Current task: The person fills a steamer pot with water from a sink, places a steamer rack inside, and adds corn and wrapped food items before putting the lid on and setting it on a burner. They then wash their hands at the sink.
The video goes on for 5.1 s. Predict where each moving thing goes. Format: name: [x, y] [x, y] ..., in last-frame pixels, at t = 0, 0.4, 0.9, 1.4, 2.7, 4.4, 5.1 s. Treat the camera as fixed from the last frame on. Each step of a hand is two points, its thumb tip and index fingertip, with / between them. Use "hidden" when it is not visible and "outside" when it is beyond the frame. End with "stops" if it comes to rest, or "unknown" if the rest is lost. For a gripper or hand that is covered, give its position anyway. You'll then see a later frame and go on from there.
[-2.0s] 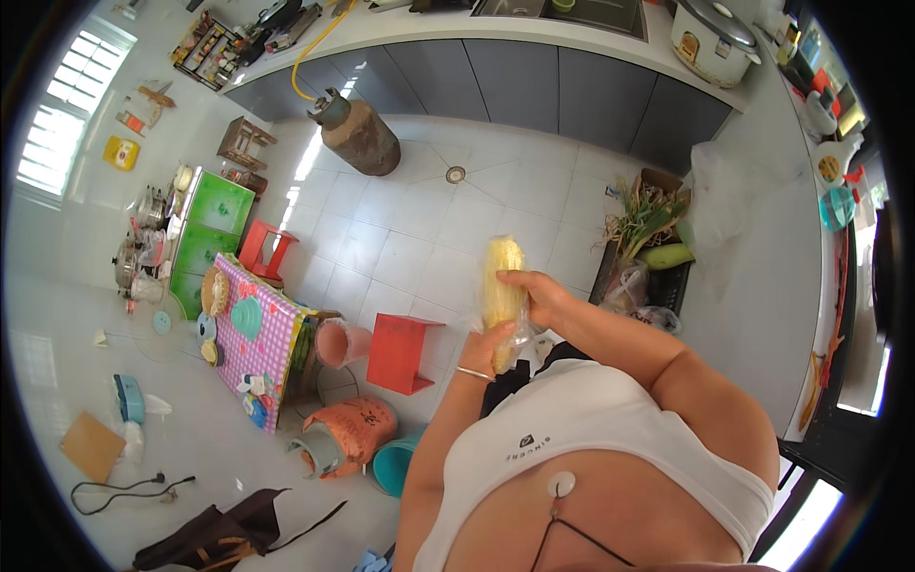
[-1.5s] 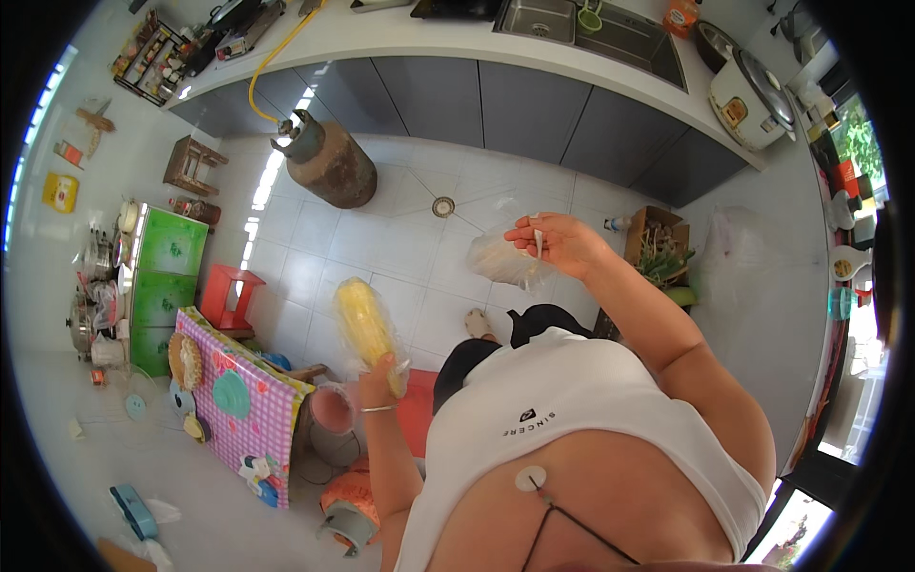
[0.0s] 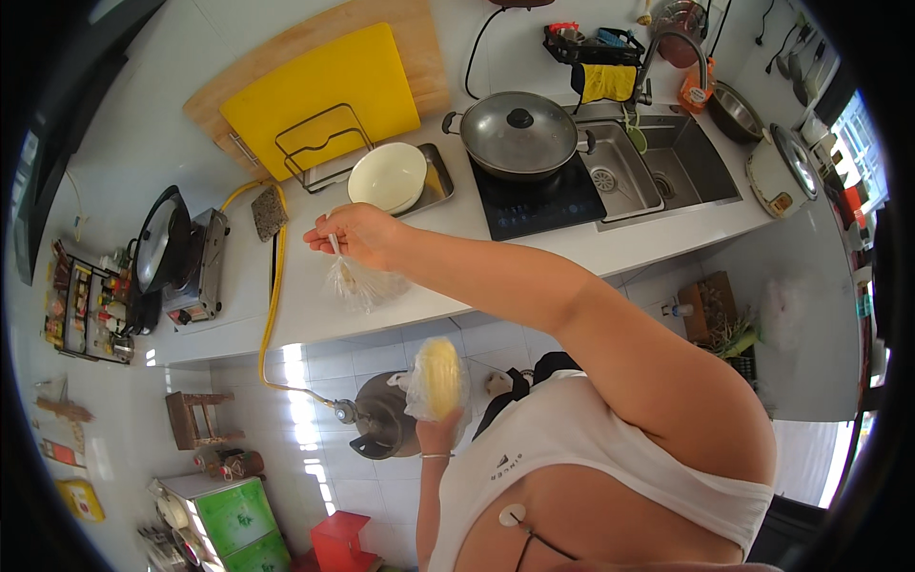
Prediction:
yellow corn cob: [439, 380] [443, 286] [436, 280] [457, 258] stops
clear plastic corn bag: [435, 386] [437, 289] [428, 280] [445, 259] stops
glass lid with black knob: [519, 130] [519, 130] [527, 127] [555, 91] [625, 171] stops
steel pot with black handles: [519, 144] [519, 144] [519, 144] [519, 144] [522, 142] [707, 166] [703, 166]
left hand: [458, 410]/[444, 396] [458, 311]/[443, 309] [456, 320]/[421, 316] [513, 224]/[495, 220] [503, 195]/[501, 197] [685, 181]/[681, 196] [632, 268]/[616, 264]
right hand: [320, 226]/[318, 228] [401, 227]/[397, 210] [510, 131]/[502, 124] [537, 91]/[531, 84] [625, 176]/[619, 165] [721, 182]/[712, 186] [727, 187]/[719, 189]

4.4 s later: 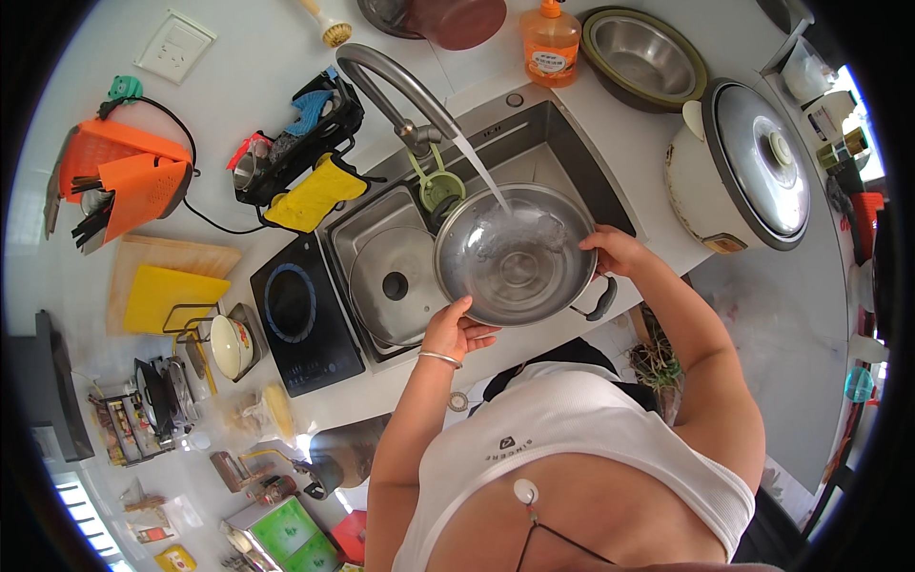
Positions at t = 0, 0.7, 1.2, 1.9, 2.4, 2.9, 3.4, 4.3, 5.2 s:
steel pot with black handles: [516, 255] [534, 230] [532, 228] [504, 240] [507, 208] [531, 220] [533, 223] [510, 241] [501, 233]
left hand: [468, 297]/[481, 304] [434, 388]/[415, 386] [444, 390]/[418, 380] [445, 391]/[419, 382] [447, 392]/[419, 382] [451, 394]/[416, 378] [451, 389]/[421, 375] [451, 395]/[417, 376] [462, 299]/[467, 285]
right hand: [581, 239]/[574, 237] [595, 243]/[589, 237] [593, 246]/[593, 226] [572, 253]/[566, 241] [579, 235]/[572, 210] [595, 243]/[591, 221] [597, 246]/[593, 227] [577, 254]/[571, 239] [576, 238]/[563, 218]

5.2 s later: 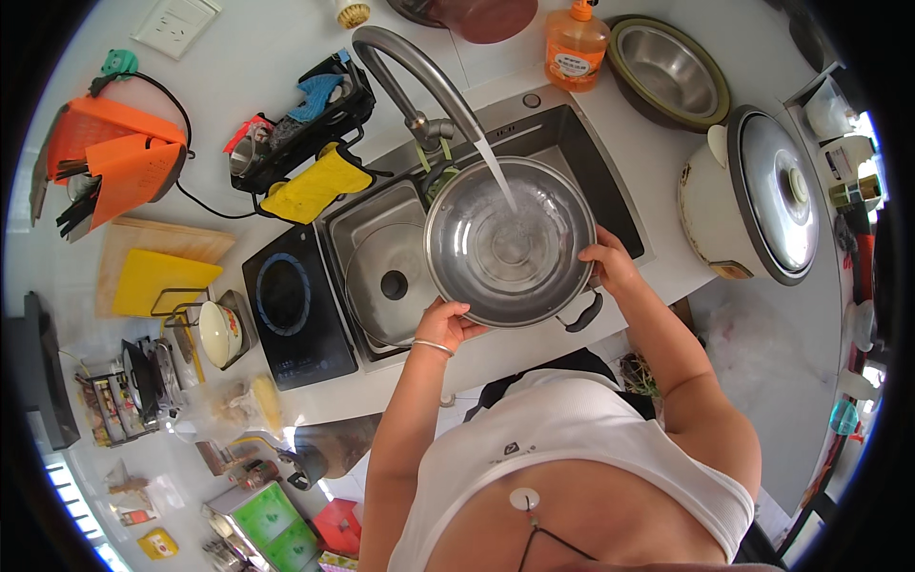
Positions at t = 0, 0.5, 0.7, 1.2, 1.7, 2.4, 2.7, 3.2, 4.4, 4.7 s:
steel pot with black handles: [510, 242] [501, 245] [496, 247] [429, 278] [286, 312] [269, 299] stops
black power plug with cord: [101, 83] [101, 83] [101, 83] hidden hidden hidden [96, 94] [117, 51] [202, 7] outside
left hand: [463, 305]/[469, 290] [469, 317]/[467, 300] [469, 323]/[470, 306] [424, 359]/[422, 341] [303, 366]/[305, 356] [285, 342]/[294, 335] [299, 379]/[307, 373] [323, 416]/[330, 409] [326, 404]/[333, 399] [329, 400]/[337, 394]
right hand: [585, 251]/[573, 229] [538, 154]/[539, 148] [470, 116]/[471, 119] [463, 98]/[462, 110] [481, 227]/[482, 229] [207, 138]/[216, 139] [129, 71]/[130, 63] [136, 44]/[151, 31] outside outside

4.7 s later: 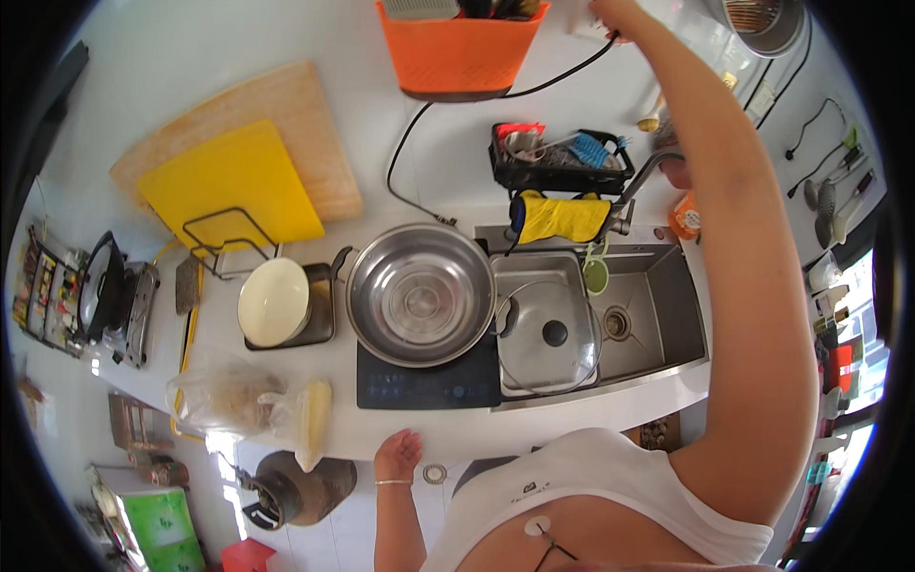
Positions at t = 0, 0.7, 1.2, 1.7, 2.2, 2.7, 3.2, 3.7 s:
black power plug with cord: [609, 26] hidden hidden hidden hidden hidden hidden [579, 8]
left hand: [399, 435]/[409, 431] [431, 480]/[441, 477] [457, 453]/[463, 450] [417, 463]/[425, 461] [381, 447]/[389, 446] [365, 375]/[370, 383] [362, 376]/[364, 380] [351, 390]/[358, 399]
right hand: [601, 20]/[605, 26] [586, 234]/[582, 222] [504, 306]/[496, 312] [499, 370]/[504, 371] [480, 378]/[490, 384] [480, 381]/[488, 386] [480, 381]/[484, 388] [573, 301]/[568, 306]

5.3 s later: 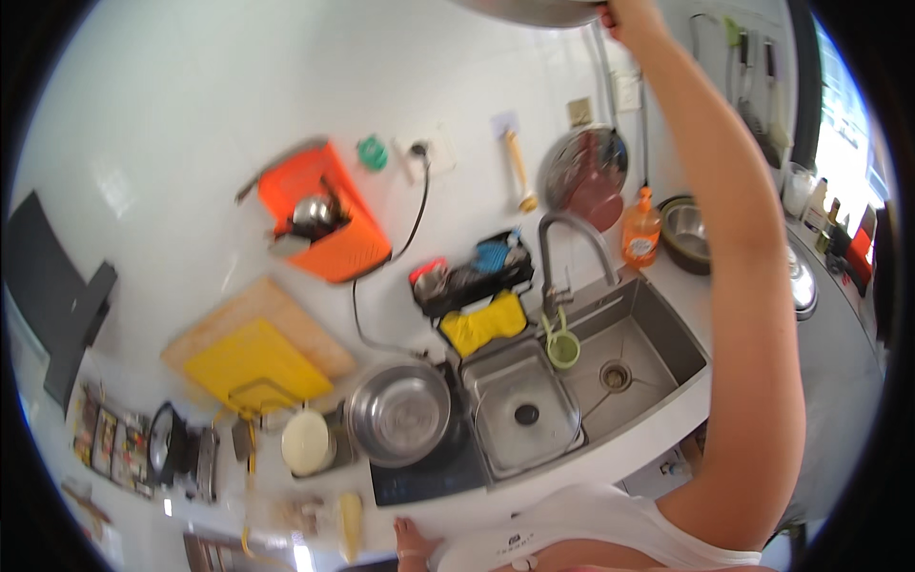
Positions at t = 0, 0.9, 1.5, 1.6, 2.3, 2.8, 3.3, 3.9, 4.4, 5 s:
clear plastic corn bag: [340, 526] [340, 526] [340, 526] hidden hidden hidden [330, 525] [357, 534] [354, 525] [325, 544]
perforated metal steamer rack: [532, 7] [393, 410] stops
bunch of wooden chopsticks: hidden [407, 407] [405, 403] [405, 402] [399, 407] [392, 403] [387, 413] stops
left hand: [442, 537]/[406, 517] [437, 545]/[410, 517] [362, 446]/[359, 440] [373, 423]/[369, 422] [370, 404]/[362, 403] [396, 431]/[388, 412] [314, 519]/[306, 522] [381, 547]/[378, 541] [352, 540]/[348, 535] [322, 568]/[316, 567]
right hand: [599, 5]/[607, 13] [444, 398]/[451, 407] [434, 403]/[447, 405] [433, 399]/[448, 394] [420, 422]/[430, 414] [414, 433]/[410, 430] [372, 480]/[365, 478] [361, 503]/[348, 503] [366, 504]/[361, 501] [350, 524]/[350, 526]

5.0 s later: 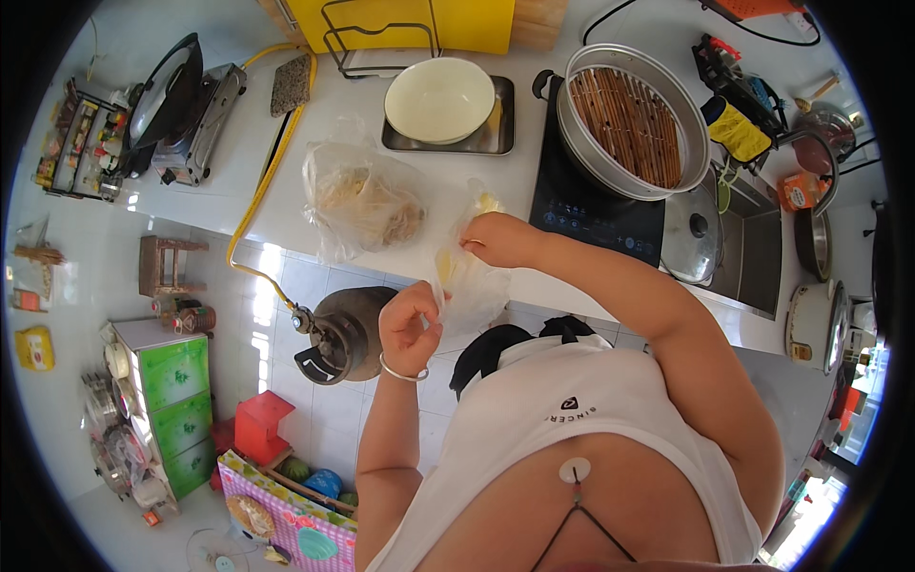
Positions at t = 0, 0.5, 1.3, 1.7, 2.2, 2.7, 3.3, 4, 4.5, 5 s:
yellow corn cob: [463, 246] [463, 258] [461, 259] [471, 182] [630, 104] [614, 121] stops
clear plastic corn bag: [470, 279] [469, 292] [458, 295] [443, 269] [473, 250] stops
left hand: [437, 323]/[432, 321] [451, 317]/[421, 269] [440, 325]/[439, 326] [411, 308]/[413, 307] [435, 303]/[429, 294] [413, 285]/[393, 265] [366, 262]/[357, 220] [352, 213]/[348, 203] [371, 208]/[369, 208] [387, 229]/[383, 219]
right hand: [471, 247]/[467, 249] [472, 255]/[469, 252] [467, 247]/[459, 243] [477, 218]/[462, 184] [621, 90]/[629, 98] [592, 94]/[607, 64] [482, 244]/[476, 243] [487, 222]/[467, 207] [467, 212]/[449, 209] [386, 196]/[383, 193]

